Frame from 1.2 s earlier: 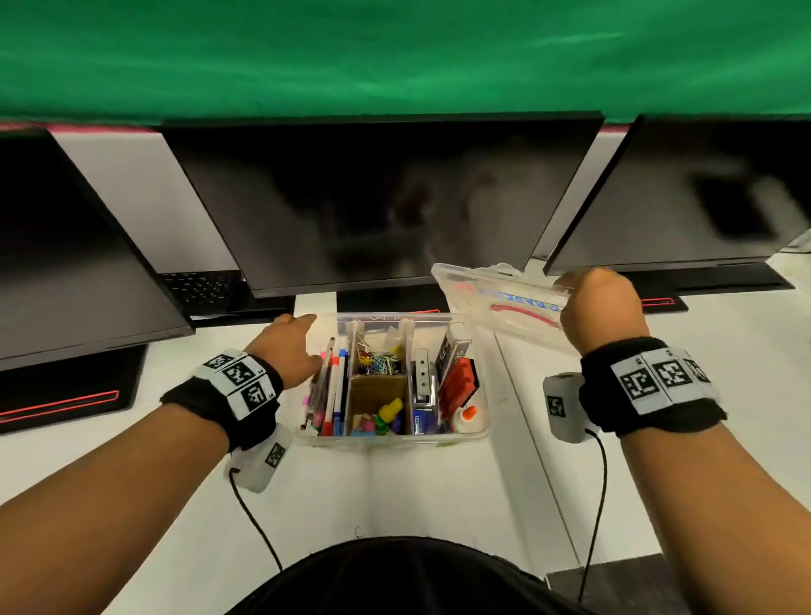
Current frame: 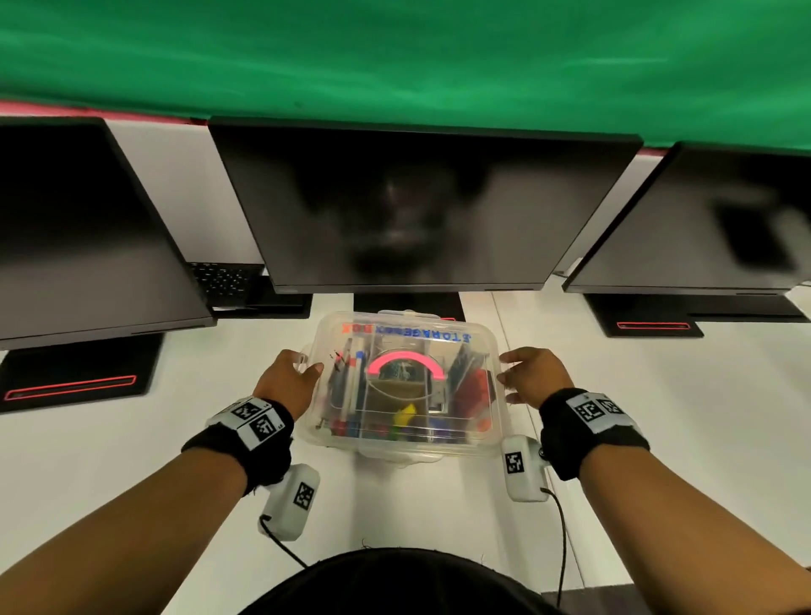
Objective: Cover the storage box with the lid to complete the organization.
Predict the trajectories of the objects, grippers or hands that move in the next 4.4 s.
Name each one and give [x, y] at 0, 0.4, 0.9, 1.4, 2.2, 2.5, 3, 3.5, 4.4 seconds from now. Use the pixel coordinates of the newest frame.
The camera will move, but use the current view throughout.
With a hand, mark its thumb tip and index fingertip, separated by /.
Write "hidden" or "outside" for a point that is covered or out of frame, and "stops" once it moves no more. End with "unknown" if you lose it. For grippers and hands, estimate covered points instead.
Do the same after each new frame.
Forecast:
left hand: [317, 363]/[301, 362] [319, 368]/[313, 364] [320, 372]/[315, 367] [324, 369]/[313, 367] [326, 366]/[308, 356] [326, 367]/[308, 356] [324, 370]/[316, 335] [407, 375]/[406, 317] [405, 379]/[412, 309]
right hand: [501, 379]/[498, 366] [505, 378]/[499, 364] [503, 375]/[499, 363] [508, 384]/[502, 370] [502, 372]/[505, 377] [499, 368]/[502, 377] [493, 368]/[504, 365] [426, 451]/[451, 357] [449, 389]/[469, 355]

